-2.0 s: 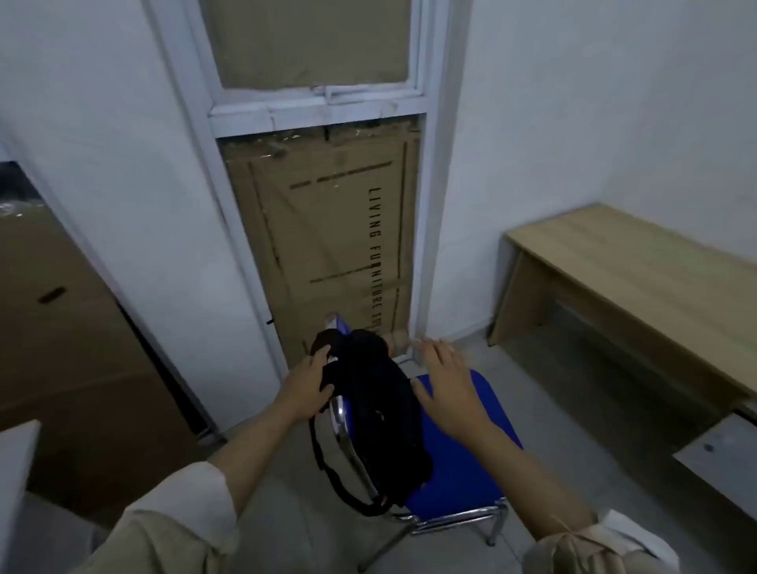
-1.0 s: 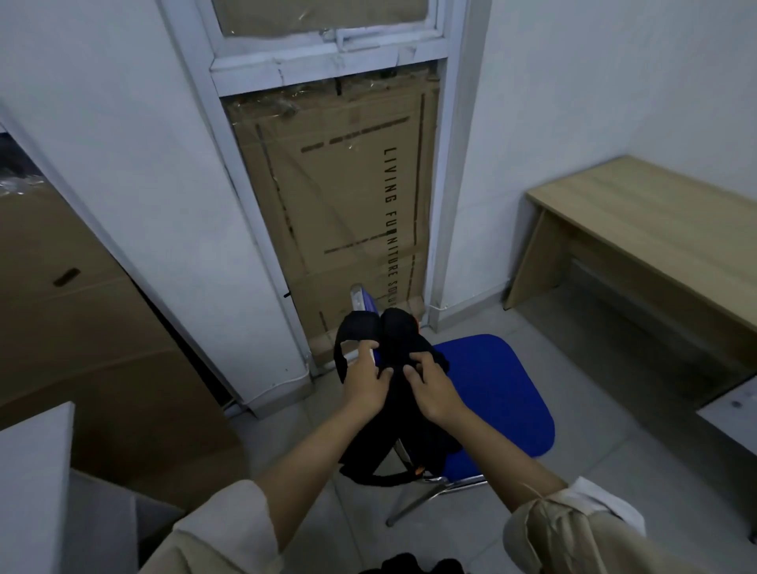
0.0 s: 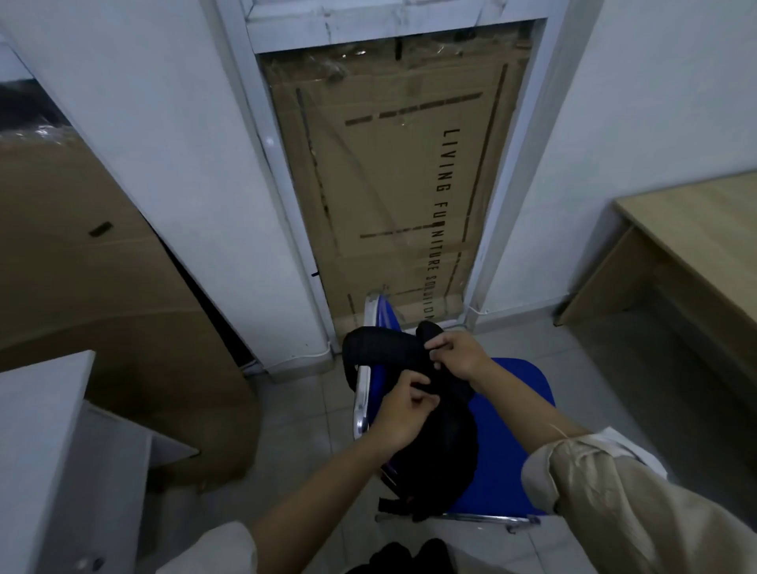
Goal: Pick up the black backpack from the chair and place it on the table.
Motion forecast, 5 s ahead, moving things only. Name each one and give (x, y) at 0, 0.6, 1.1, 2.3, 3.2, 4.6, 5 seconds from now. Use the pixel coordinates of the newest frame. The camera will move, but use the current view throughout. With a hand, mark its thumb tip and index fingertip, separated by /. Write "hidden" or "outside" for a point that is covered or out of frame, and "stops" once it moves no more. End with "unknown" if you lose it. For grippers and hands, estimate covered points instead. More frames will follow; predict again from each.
black backpack: (435, 432) (439, 399) (437, 402) (652, 519) outside outside outside
left hand: (436, 395)/(428, 382) (407, 293)/(410, 303) (459, 320)/(445, 323) (685, 431)/(701, 427) outside outside outside
right hand: (436, 355)/(428, 352) (468, 345)/(469, 335) (488, 359)/(489, 357) outside outside outside outside

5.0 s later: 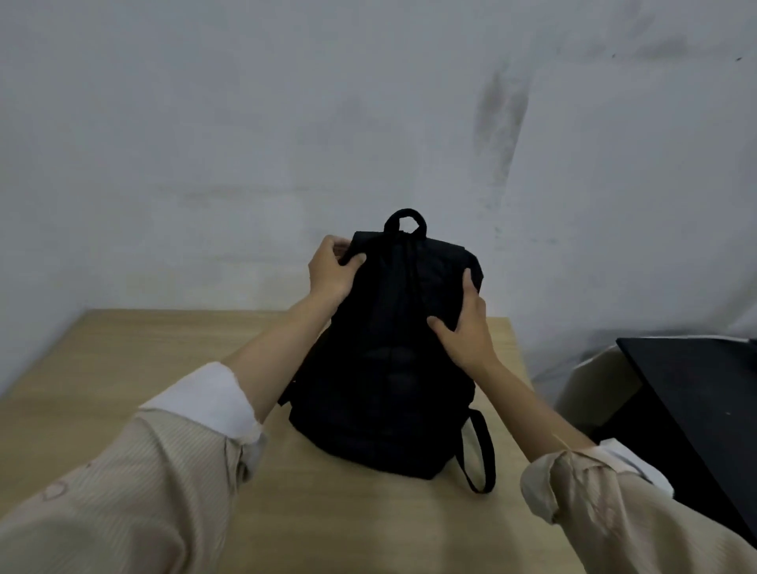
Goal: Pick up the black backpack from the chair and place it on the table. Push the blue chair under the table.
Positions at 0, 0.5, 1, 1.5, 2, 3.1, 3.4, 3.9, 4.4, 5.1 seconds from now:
black backpack: (393, 355) (391, 357) (387, 363) (390, 387) (388, 421) (384, 427) stops
left hand: (362, 254)/(352, 247) (358, 400)/(352, 366) (370, 447)/(354, 390) (372, 490)/(357, 420) (347, 558)/(352, 479) outside outside unknown
right hand: (429, 317)/(469, 270) (405, 390)/(418, 342) (407, 429)/(412, 382) (412, 461)/(418, 409) (422, 504)/(430, 457) outside outside unknown

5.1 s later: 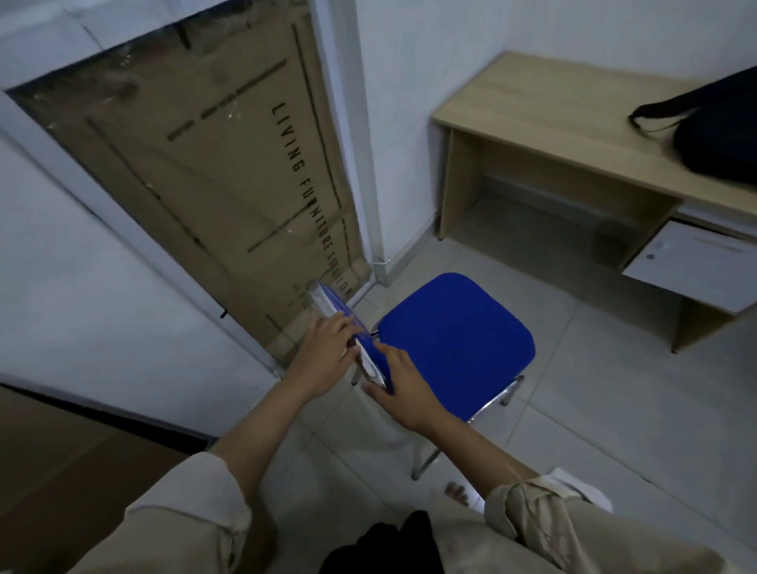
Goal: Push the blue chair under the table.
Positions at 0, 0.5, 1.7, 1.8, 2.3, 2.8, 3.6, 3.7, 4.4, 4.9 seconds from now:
blue chair with metal frame: (426, 349) (431, 355) (463, 336) (470, 331) (500, 300) (520, 270) (540, 248) (542, 251) (546, 249) (548, 250)
left hand: (356, 344)/(362, 329) (342, 337)/(361, 325) (395, 297)/(394, 290) (411, 287)/(406, 282) (487, 231)/(482, 228) (532, 184)/(528, 180) (581, 120)/(575, 120) (583, 121)/(578, 120) (588, 125)/(579, 127) (591, 124)/(580, 127)
right hand: (362, 379)/(376, 340) (351, 354)/(361, 326) (405, 322)/(432, 317) (420, 310)/(448, 306) (495, 264)/(514, 255) (540, 214)/(559, 202) (588, 145)/(607, 137) (593, 142)/(611, 138) (597, 132)/(616, 140) (602, 130)/(619, 139)

